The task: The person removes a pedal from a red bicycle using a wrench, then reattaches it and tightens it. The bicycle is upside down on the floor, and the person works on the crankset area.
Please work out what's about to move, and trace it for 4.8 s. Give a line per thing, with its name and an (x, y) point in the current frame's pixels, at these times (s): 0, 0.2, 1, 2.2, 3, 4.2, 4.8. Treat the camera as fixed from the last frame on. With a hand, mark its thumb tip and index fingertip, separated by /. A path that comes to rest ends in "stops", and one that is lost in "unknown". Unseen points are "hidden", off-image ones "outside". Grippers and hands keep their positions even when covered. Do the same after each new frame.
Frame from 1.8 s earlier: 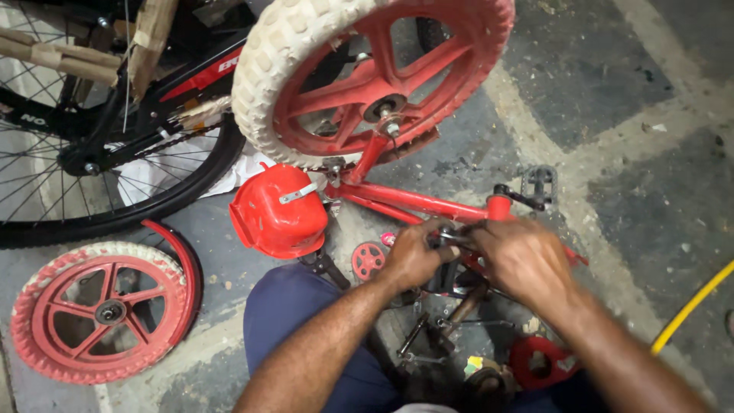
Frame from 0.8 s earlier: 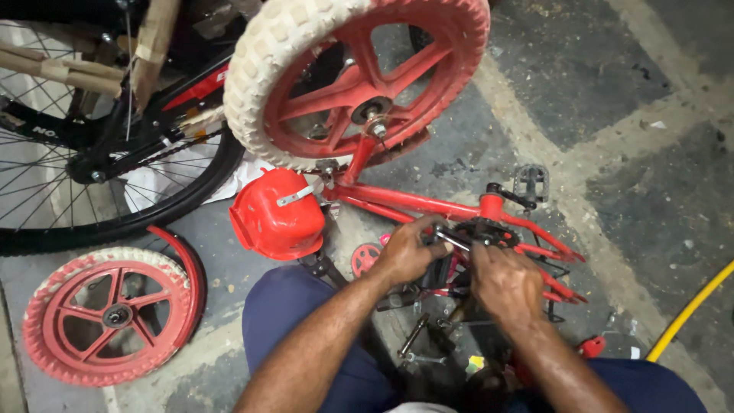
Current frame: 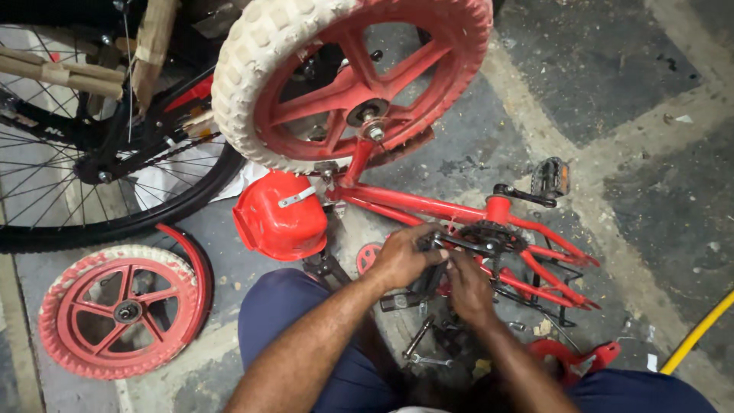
black pedal with orange reflector: (429, 276) (430, 275) (452, 269) (447, 270) (447, 267) (441, 295) (434, 314)
silver wrench: (446, 255) (452, 252) (486, 236) (477, 245) (474, 246) (497, 279) (464, 320)
left hand: (444, 256)/(441, 229) (445, 256)/(440, 229) (466, 253)/(469, 219) (463, 247)/(461, 221) (464, 245)/(465, 222) (457, 277)/(461, 250) (430, 300)/(431, 281)
right hand: (446, 259)/(445, 242) (405, 263)/(418, 231) (521, 250)/(516, 237) (490, 258)/(492, 249) (477, 255)/(480, 247) (499, 296)/(497, 282) (434, 338)/(444, 317)

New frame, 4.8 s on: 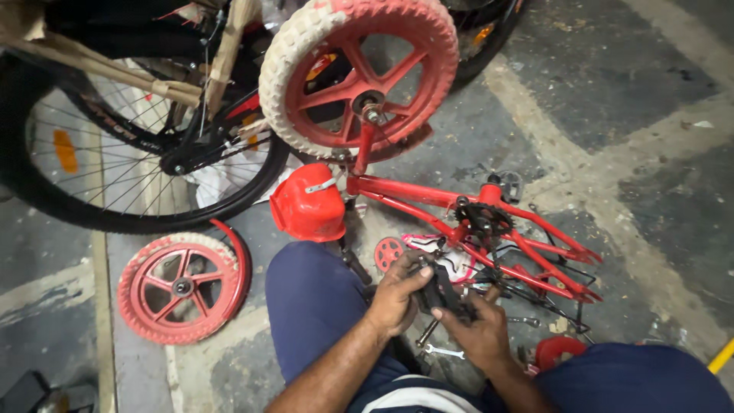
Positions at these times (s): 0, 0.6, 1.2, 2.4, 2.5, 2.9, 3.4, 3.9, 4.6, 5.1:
black pedal with orange reflector: (436, 289) (430, 292) (423, 297) (443, 295) (443, 295) (453, 281) (463, 241) (465, 240) (470, 243) (471, 245)
silver wrench: (466, 298) (459, 302) (455, 300) hidden hidden hidden (494, 257) (493, 255) (498, 262) (500, 264)
left hand: (429, 271)/(433, 257) (421, 273)/(427, 258) (401, 267)/(417, 263) (430, 268)/(445, 262) (433, 267)/(443, 262) (453, 272)/(451, 244) (462, 231)/(451, 194) (463, 232)/(447, 191) (447, 208)/(478, 197) (452, 219)/(481, 200)
right hand: (438, 313)/(448, 296) (430, 317)/(442, 298) (425, 324)/(441, 296) (447, 323)/(452, 302) (447, 322)/(451, 302) (459, 305)/(460, 289) (462, 263)/(465, 252) (462, 260)/(464, 249) (468, 264)/(461, 263) (468, 264)/(464, 259)

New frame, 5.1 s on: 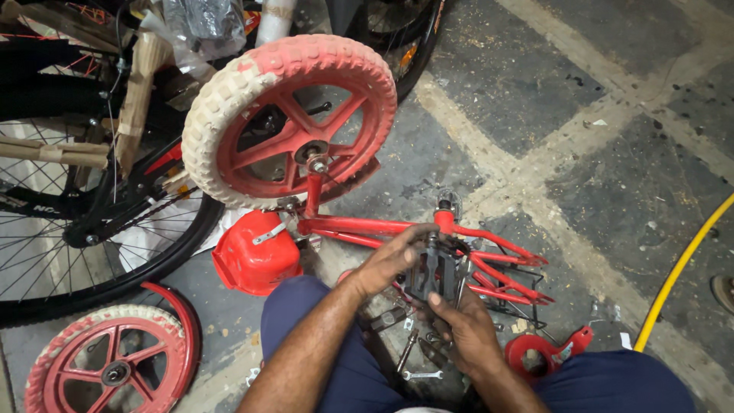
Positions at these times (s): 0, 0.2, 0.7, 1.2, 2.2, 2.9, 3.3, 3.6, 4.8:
black pedal with orange reflector: (432, 275) (433, 275) (429, 269) (427, 269) (422, 273) (422, 275) (421, 276) (423, 276) (424, 292)
silver wrench: (462, 289) (463, 289) (459, 291) (454, 285) (456, 258) (442, 251) hidden hidden hidden
left hand: (412, 257)/(434, 227) (424, 281)/(436, 227) (421, 315)/(430, 223) (436, 316)/(420, 224) (429, 314)/(437, 236) (429, 318)/(433, 238) (424, 320)/(433, 239) (428, 318)/(433, 236) (436, 321)/(441, 254)
right hand: (432, 294)/(427, 288) (433, 296)/(426, 287) (436, 291)/(425, 294) (433, 290)/(427, 286) (470, 277)/(466, 260) (452, 264)/(448, 250) (431, 285)/(434, 260) (457, 286)/(455, 266) (429, 262)/(444, 258)

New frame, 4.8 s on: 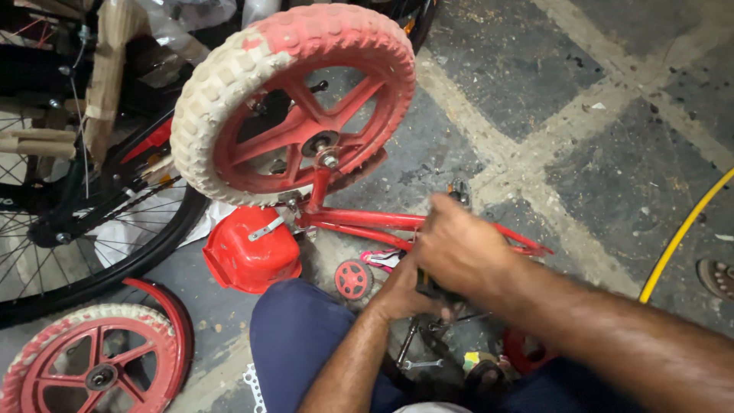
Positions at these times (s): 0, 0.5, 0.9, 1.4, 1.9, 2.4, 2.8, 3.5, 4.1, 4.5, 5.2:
black pedal with orange reflector: (434, 286) (431, 273) (431, 274) (434, 274) (429, 288) (427, 273) (430, 273) (437, 274) (430, 271) (429, 272) (407, 263)
silver wrench: hidden (453, 245) hidden hidden hidden (449, 248) hidden hidden hidden (454, 243) (432, 242)
left hand: (449, 317)/(450, 245) (441, 320)/(441, 230) (438, 318)/(439, 232) (441, 316)/(442, 220) (442, 318)/(446, 244) (436, 320)/(437, 231) (439, 318)/(439, 231) (447, 312)/(442, 227) (441, 314)/(436, 226) (438, 316)/(431, 227) (428, 282)/(408, 226)
right hand: (443, 256)/(458, 252) (461, 255)/(461, 244) (434, 284)/(430, 266) (451, 246)/(456, 239) (433, 255)/(444, 250) (464, 258)/(464, 245) (419, 294)/(432, 262) (442, 241)/(454, 238) (457, 243)/(456, 237) (460, 250)/(467, 242) (458, 255)/(449, 239)

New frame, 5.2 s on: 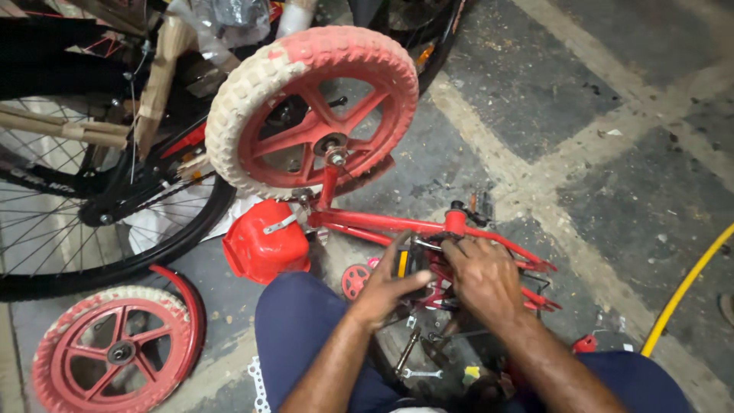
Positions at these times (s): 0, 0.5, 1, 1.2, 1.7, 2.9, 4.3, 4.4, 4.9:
black pedal with orange reflector: (409, 265) (405, 278) (403, 281) (402, 282) (400, 281) (408, 273) (415, 269) stops
silver wrench: (434, 247) (423, 252) (425, 259) (425, 260) (418, 266) (466, 268) hidden hidden (428, 244)
left hand: (427, 283)/(413, 232) (420, 270)/(415, 236) (413, 277)/(409, 242) (412, 276)/(407, 241) (411, 278)/(409, 242) (409, 282)/(415, 231) (428, 269)/(404, 228) (428, 269)/(404, 227) (422, 272)/(403, 236)
right hand: (457, 260)/(449, 245) (446, 264)/(447, 267) (443, 269)/(446, 271) (438, 270)/(443, 269) (428, 273)/(431, 269) (481, 284)/(482, 269) (435, 249)/(439, 244) (441, 251)/(446, 246) (446, 256)/(450, 251)

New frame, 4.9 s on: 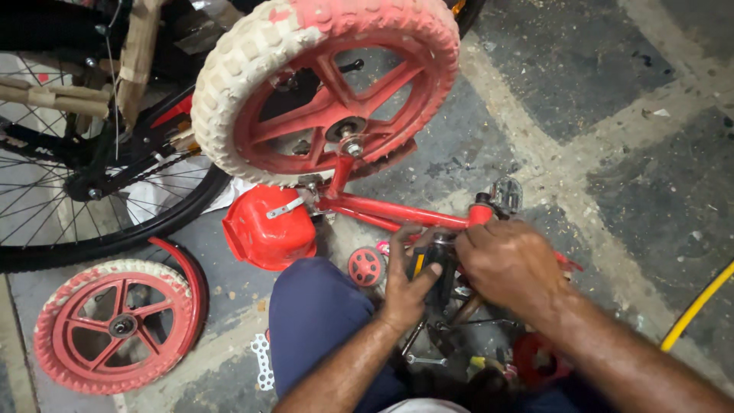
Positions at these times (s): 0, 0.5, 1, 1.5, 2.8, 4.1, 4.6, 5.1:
silver wrench: (450, 242) (442, 252) (484, 264) hidden hidden (454, 255) (464, 248) (474, 240)
left hand: (438, 269)/(420, 227) (436, 271)/(416, 230) (440, 275)/(426, 222) (455, 271)/(440, 235) (436, 266)/(420, 223) (406, 260)/(412, 233) (402, 254)/(413, 227) (404, 249)/(420, 214)
right hand: (469, 257)/(474, 252) (449, 272)/(448, 259) (493, 276)/(500, 264) (450, 253)/(450, 248) (432, 277)/(433, 258) (471, 266)/(471, 257) (425, 271)/(420, 245) (506, 258)/(505, 248)

